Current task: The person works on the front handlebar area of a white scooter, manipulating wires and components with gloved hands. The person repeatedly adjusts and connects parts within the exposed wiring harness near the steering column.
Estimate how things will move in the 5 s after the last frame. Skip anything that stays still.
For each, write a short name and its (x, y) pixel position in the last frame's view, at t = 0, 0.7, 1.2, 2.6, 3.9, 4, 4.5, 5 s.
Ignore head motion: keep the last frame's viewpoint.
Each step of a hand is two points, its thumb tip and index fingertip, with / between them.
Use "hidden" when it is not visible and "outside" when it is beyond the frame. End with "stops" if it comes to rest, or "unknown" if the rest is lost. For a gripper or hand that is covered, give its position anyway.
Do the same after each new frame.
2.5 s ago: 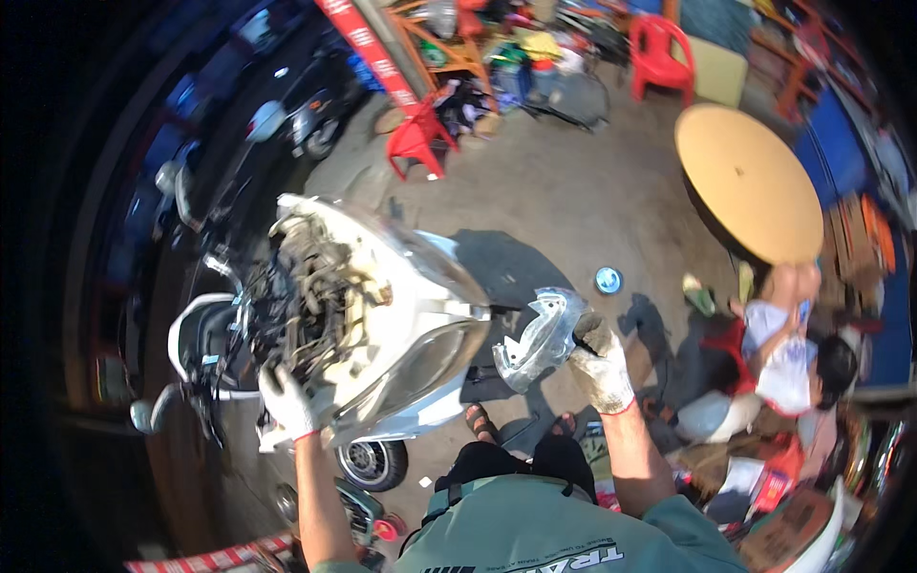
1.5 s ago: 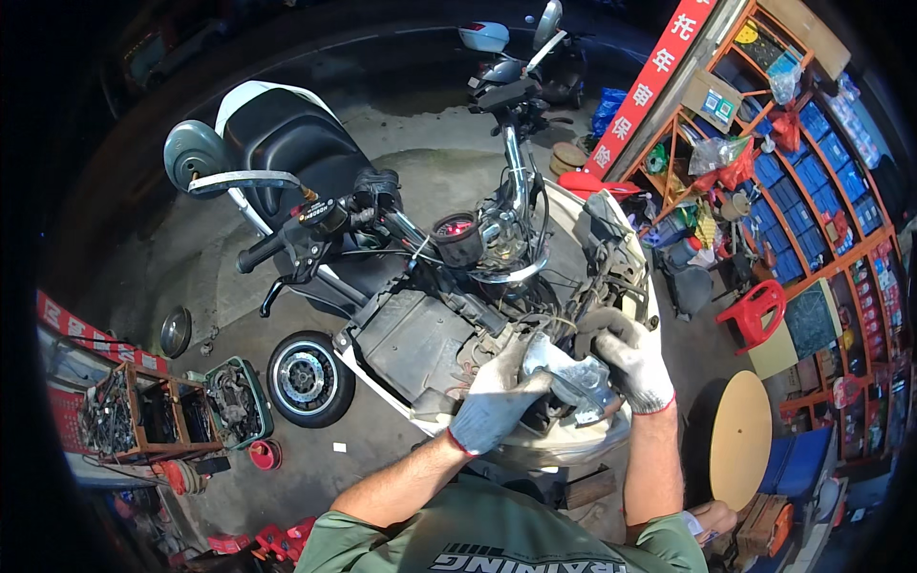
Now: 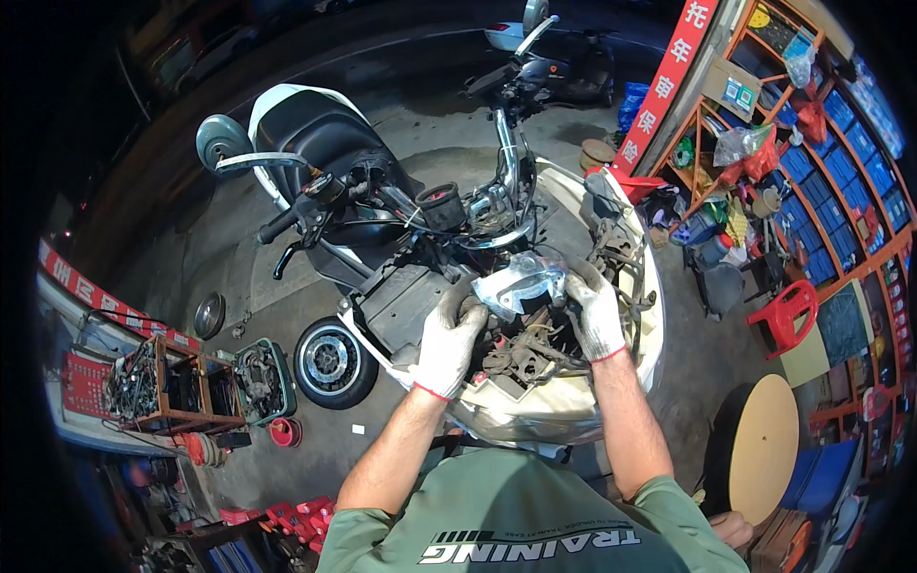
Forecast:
chrome handlebar cover: (520, 281) (523, 283) (556, 192) (516, 198) (518, 201) (516, 202) stops
left hand: (483, 312)/(474, 280) (488, 313)/(473, 281) (499, 316)/(493, 287) (469, 227)/(473, 232) stops
right hand: (568, 276)/(564, 258) (566, 275)/(565, 255) (598, 185)/(604, 164) (544, 175)/(553, 162) (546, 200)/(561, 188) (544, 203)/(561, 192) (542, 216)/(550, 200) (540, 222)/(535, 200)

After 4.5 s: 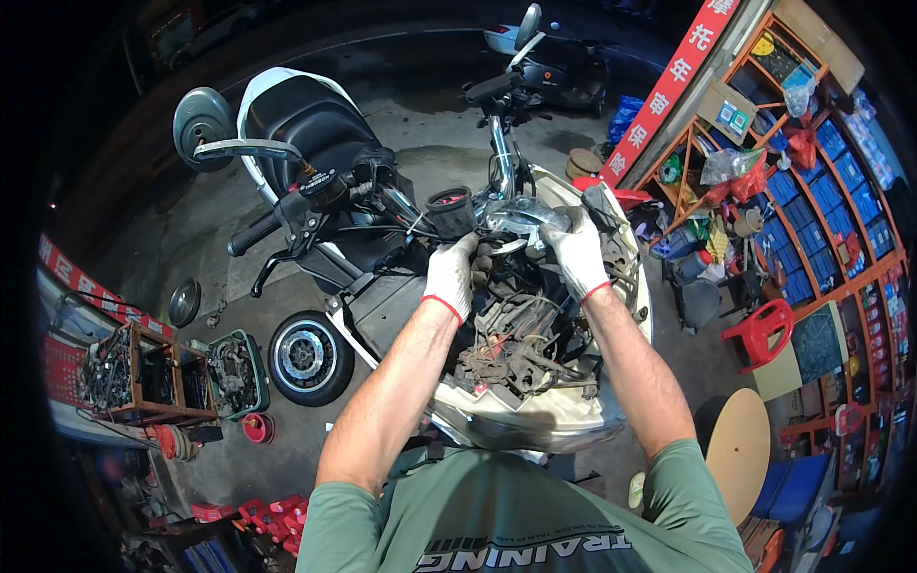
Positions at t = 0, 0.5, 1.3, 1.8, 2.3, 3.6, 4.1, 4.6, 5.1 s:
chrome handlebar cover: (517, 216) (515, 218) (517, 204) (502, 206) (501, 211) (505, 212) stops
left hand: (469, 233)/(480, 241) (469, 234)/(477, 239) (471, 241)/(479, 247) (468, 238)/(473, 242) (457, 230)/(463, 242) (442, 241)/(450, 247) (442, 238)/(450, 236) stops
right hand: (543, 229)/(551, 213) (541, 234)/(535, 211) (537, 217)/(533, 199) (526, 212)/(525, 184) (529, 225)/(521, 192) (533, 217)/(516, 188) (529, 217)/(513, 188) (541, 216)/(517, 187) (536, 213)/(521, 189)

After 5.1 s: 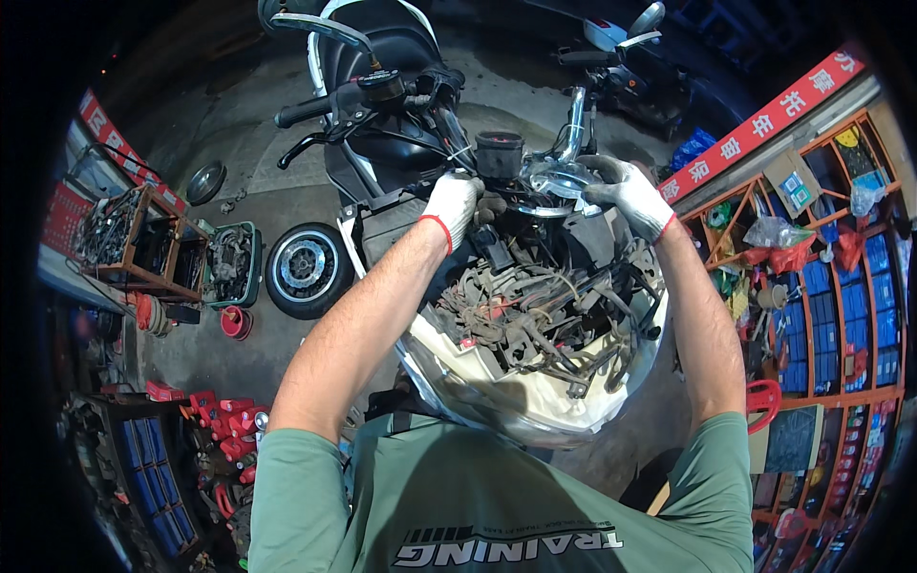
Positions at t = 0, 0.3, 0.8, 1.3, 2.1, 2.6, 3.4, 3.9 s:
left hand: (479, 181)/(490, 183) (478, 181)/(490, 181) (475, 184)/(484, 181) (477, 192)/(483, 187) (478, 193)/(485, 183) (464, 182)/(471, 180) (469, 168)/(477, 171) (474, 169)/(485, 172)
right hand: (586, 190)/(578, 162) (592, 181)/(586, 152) (593, 170)/(579, 155) (580, 160)/(563, 149) (580, 164)/(563, 144) stops

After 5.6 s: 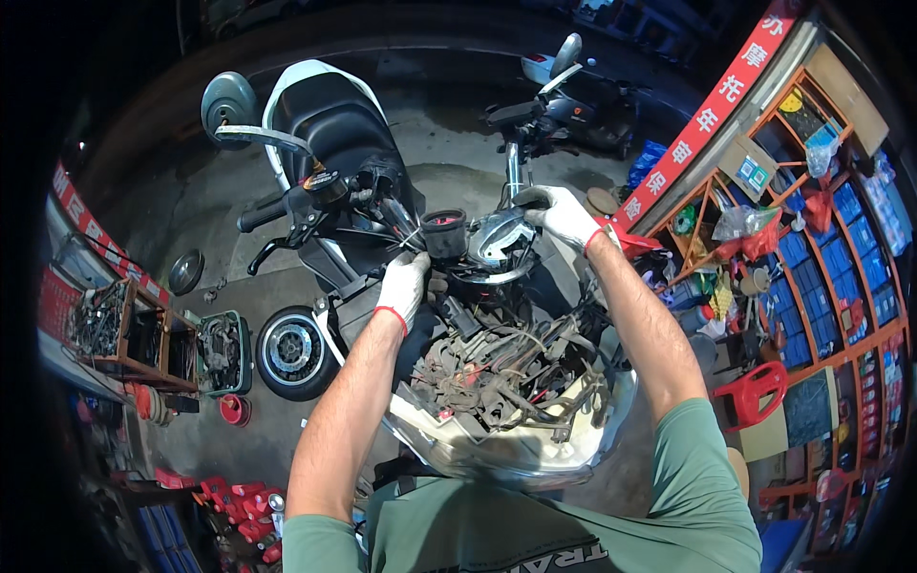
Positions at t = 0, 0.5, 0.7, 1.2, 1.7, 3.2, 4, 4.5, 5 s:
chrome handlebar cover: (500, 236) (498, 240) (498, 239) (499, 237) (484, 210) (487, 216) (476, 193) (489, 191) (496, 190)
left hand: (425, 252)/(433, 257) (424, 252)/(431, 258) (417, 252)/(416, 254) (489, 222)/(486, 198) (503, 229)/(479, 200) (499, 231)/(480, 222) (497, 213)/(472, 204) (501, 210)/(479, 208) (501, 211)/(483, 208)
right hand: (527, 216)/(514, 200) (530, 218)/(516, 204) (546, 208)/(536, 194) (543, 244)/(538, 231) (539, 251)/(533, 240) (535, 236)/(520, 233) (502, 248)/(514, 235) (527, 233)/(516, 229) (539, 220)/(531, 216)

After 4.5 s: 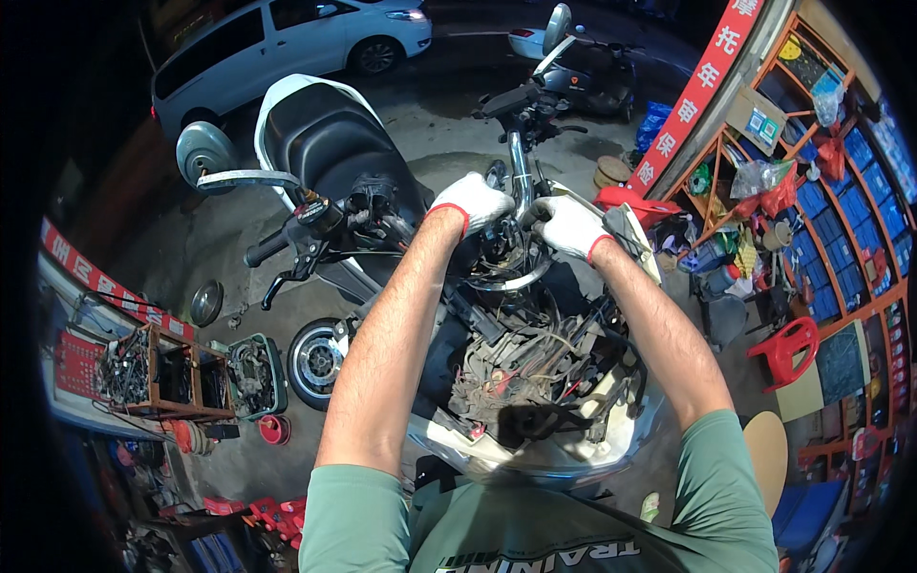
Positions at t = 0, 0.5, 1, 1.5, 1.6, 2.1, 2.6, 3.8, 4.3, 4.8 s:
chrome handlebar cover: (496, 183) (503, 181) (495, 175) (496, 177) (497, 177) (485, 181) (484, 182) (507, 188) (508, 193) (509, 196)
left hand: (510, 207)/(487, 206) (510, 208)/(492, 206) (502, 197)/(483, 206) (505, 202)/(481, 199) (507, 206)/(481, 199) (494, 205)/(479, 196) (494, 205)/(478, 195) (510, 212)/(487, 203) (515, 221)/(490, 208) (516, 226)/(489, 207)
right hand: (541, 226)/(529, 222) (552, 211)/(543, 207) (525, 229)/(534, 226) (529, 218)/(537, 218) (534, 215)/(536, 211) (566, 222)/(560, 218) (563, 223)/(557, 217) (555, 226)/(527, 222) (558, 244)/(525, 234) (553, 236)/(528, 224)

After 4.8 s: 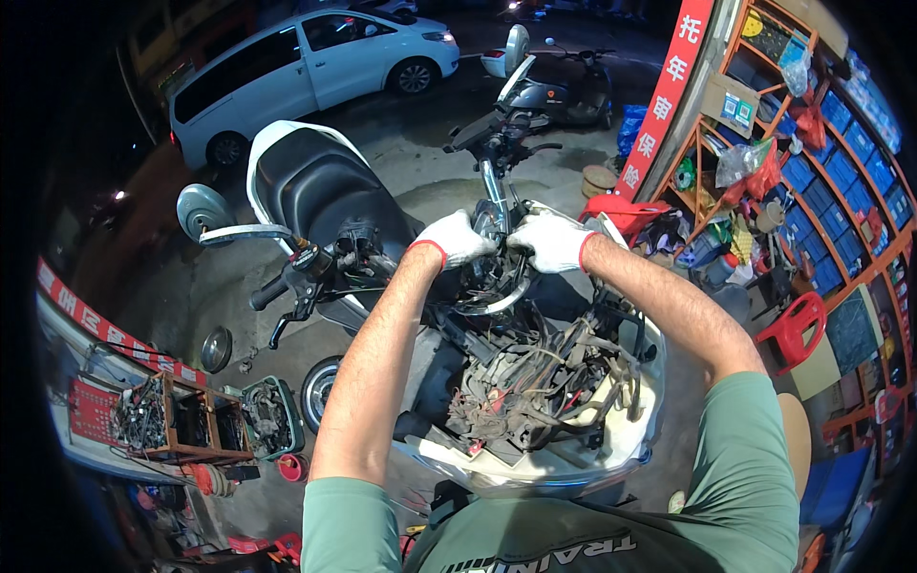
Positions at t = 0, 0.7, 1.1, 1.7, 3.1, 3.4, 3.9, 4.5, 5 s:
chrome handlebar cover: (491, 221) (496, 234) (493, 240) (492, 244) (480, 249) (478, 251) (481, 253) (486, 253) (496, 246)
left hand: (496, 250)/(470, 235) (499, 255)/(471, 247) (500, 258)/(470, 248) (483, 251)/(466, 248) (445, 300)/(452, 297) (447, 287)/(458, 290) (456, 284)/(469, 291) (473, 254)/(463, 252) (482, 254)/(470, 248)
right hand: (534, 254)/(509, 246) (536, 257)/(521, 251) (529, 239)/(522, 230) (503, 231)/(497, 216) (505, 229)/(498, 215) (502, 232)/(493, 217) (505, 237)/(503, 227) stops

